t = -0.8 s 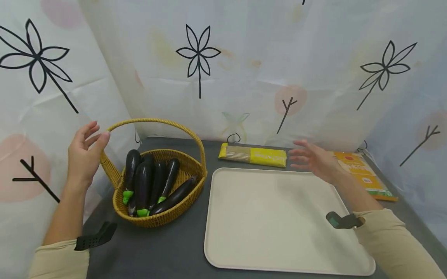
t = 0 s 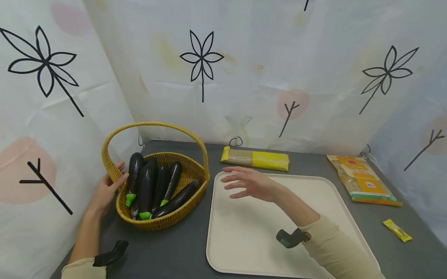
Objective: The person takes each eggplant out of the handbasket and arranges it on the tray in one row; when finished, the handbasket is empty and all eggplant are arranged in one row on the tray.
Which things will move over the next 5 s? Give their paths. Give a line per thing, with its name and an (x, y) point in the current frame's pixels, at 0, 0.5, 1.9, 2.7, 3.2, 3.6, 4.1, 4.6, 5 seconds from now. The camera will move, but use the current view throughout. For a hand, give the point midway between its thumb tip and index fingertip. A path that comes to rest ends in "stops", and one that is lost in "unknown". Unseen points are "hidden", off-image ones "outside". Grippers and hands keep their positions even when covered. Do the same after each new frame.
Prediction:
dark eggplant with green stem: (161, 184) (161, 184) (159, 184) (160, 183) (169, 174) (175, 185) (208, 209) (231, 206) (226, 203)
right hand: (227, 174) (190, 178) (158, 175) (160, 167) (171, 155) (176, 164) (206, 187) (231, 189) (227, 187)

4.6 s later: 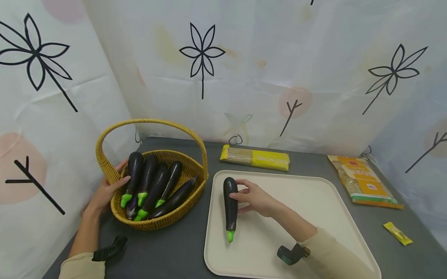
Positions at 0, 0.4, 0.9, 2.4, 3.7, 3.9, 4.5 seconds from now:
dark eggplant with green stem: (230, 207) (226, 203) (221, 201) (216, 203) stops
dark eggplant with purple stem: (174, 200) (174, 200) (174, 200) (174, 200) (174, 200) (166, 204) (163, 203)
right hand: (230, 189) (226, 187) (221, 185) (199, 184) (168, 202) stops

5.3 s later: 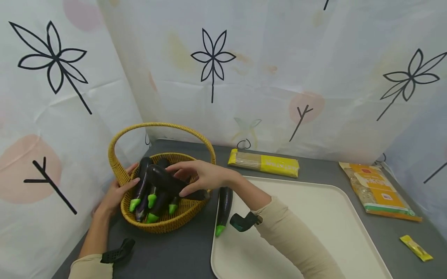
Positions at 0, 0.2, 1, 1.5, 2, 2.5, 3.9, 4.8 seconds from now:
dark eggplant with purple stem: (175, 184) (185, 191) (237, 209) (244, 204) (245, 202) (241, 207) stops
right hand: (171, 184) (183, 186) (228, 196) (240, 193) stops

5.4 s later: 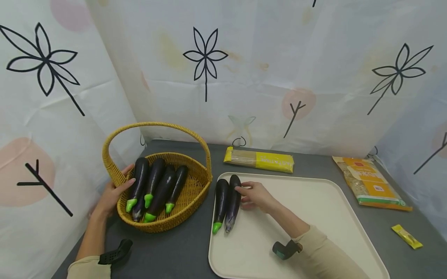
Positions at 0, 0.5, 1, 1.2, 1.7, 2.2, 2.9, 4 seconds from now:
plump dark eggplant with green stem: (161, 193) (161, 193) (161, 193) (161, 193) (161, 193) (161, 193) (158, 195) (171, 189)
right hand: (238, 187) (239, 169) (205, 182) (193, 182) (175, 176) (170, 174) (158, 178) (174, 168)

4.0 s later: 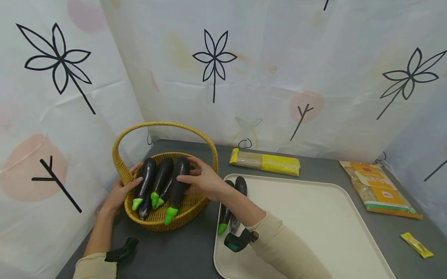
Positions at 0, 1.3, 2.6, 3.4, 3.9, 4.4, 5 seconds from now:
plump dark eggplant with green stem: (177, 188) (252, 205) (254, 204) stops
right hand: (182, 167) (252, 186) (255, 188) (258, 187) (265, 179) (253, 171) (223, 178)

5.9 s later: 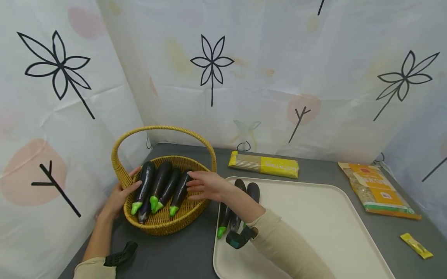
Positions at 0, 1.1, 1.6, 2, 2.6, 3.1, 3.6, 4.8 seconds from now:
slim dark eggplant with green stem: (181, 192) (181, 192) (176, 194) (176, 193) (174, 185) (180, 183) (200, 197) (265, 206)
right hand: (188, 174) (187, 174) (179, 179) (177, 181) (174, 171) (179, 165) (196, 178) (266, 190)

